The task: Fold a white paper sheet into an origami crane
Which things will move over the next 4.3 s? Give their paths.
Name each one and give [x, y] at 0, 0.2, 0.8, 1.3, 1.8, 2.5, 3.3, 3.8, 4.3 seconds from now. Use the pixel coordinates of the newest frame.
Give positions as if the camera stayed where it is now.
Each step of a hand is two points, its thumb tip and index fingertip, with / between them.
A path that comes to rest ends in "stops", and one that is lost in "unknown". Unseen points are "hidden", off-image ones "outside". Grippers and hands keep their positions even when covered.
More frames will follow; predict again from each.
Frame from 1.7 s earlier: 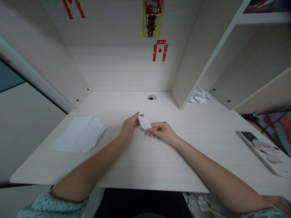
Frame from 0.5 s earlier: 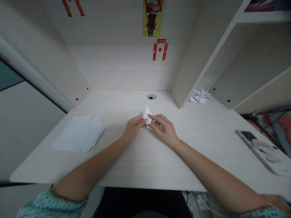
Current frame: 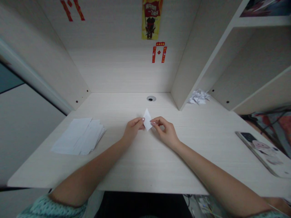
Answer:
left hand: [146, 120]/[148, 122] [147, 120]/[149, 122] [147, 121]/[150, 123] [146, 119]/[148, 119] [146, 120]/[148, 119] [148, 122]/[148, 120] [147, 121]/[149, 116] stops

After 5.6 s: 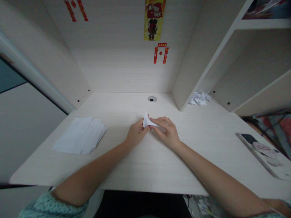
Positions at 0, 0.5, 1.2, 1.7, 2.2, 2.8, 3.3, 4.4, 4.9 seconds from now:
left hand: [151, 127]/[150, 117] [149, 124]/[150, 116] [150, 125]/[153, 119] [149, 128]/[150, 120] [148, 126]/[146, 113] [151, 126]/[153, 119] [150, 127]/[151, 120] [151, 128]/[152, 119] [150, 128]/[154, 121]
right hand: [153, 127]/[150, 119] [154, 127]/[150, 121] [158, 122]/[154, 114] [151, 127]/[149, 124] [153, 126]/[148, 127] [154, 127]/[151, 129] [154, 126]/[151, 130] [154, 125]/[151, 127] [156, 125]/[152, 129]

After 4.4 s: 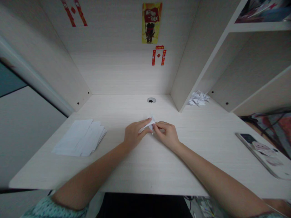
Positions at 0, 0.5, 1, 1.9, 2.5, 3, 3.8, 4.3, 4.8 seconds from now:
left hand: [151, 130]/[152, 120] [150, 129]/[153, 123] [150, 128]/[147, 114] [150, 127]/[150, 118] [149, 125]/[149, 119] [149, 124]/[149, 120] [148, 125]/[149, 122] [148, 126]/[147, 125] [147, 126]/[147, 127]
right hand: [154, 126]/[150, 129] [155, 126]/[152, 130] [155, 127]/[151, 131] [153, 127]/[148, 123] [152, 128]/[150, 122] [153, 126]/[152, 121] [153, 126]/[152, 124] stops

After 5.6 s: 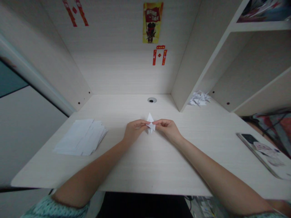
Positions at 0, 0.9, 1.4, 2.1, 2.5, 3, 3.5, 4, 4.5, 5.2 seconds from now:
white folded origami paper: [151, 124] [150, 125] [149, 127] [150, 129] [150, 130] [150, 130] [151, 130] [150, 131] [146, 127] [146, 122]
left hand: [149, 126]/[150, 124] [150, 126]/[147, 117] [151, 126]/[149, 125] [149, 123]/[147, 131] [147, 123]/[149, 123] [146, 121]/[148, 126] [150, 125]/[151, 126] [148, 122]/[150, 125] [146, 120]/[146, 126] [149, 123]/[148, 128]
right hand: [154, 126]/[153, 124] [153, 125]/[154, 120] [152, 126]/[153, 120] [152, 127]/[151, 120] [150, 130]/[152, 134] [149, 130]/[152, 135] [150, 129]/[152, 135] [150, 130]/[152, 135] [149, 132]/[152, 138] [153, 125]/[152, 123]

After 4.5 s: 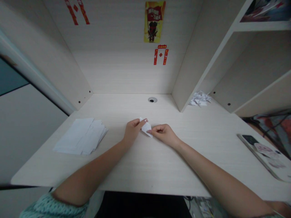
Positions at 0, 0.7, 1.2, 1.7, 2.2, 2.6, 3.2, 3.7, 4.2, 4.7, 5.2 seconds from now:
white folded origami paper: [146, 127] [147, 122] [149, 120] [150, 121] stops
left hand: [147, 120]/[146, 126] [149, 123]/[148, 128] [148, 121]/[148, 121] [150, 125]/[151, 119] stops
right hand: [149, 132]/[152, 138] [154, 125]/[153, 123] [153, 126]/[150, 119] [154, 125]/[153, 121] [154, 125]/[152, 121] stops

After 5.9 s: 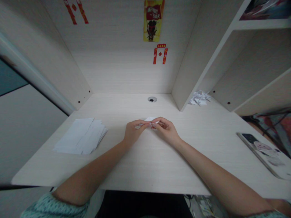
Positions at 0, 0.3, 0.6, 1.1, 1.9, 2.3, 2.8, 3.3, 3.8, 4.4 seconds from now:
left hand: [149, 124]/[150, 124] [150, 124]/[150, 123] [149, 124]/[150, 122] [149, 124]/[149, 122] [148, 123]/[145, 124] [147, 123]/[144, 124] [150, 125]/[149, 119] stops

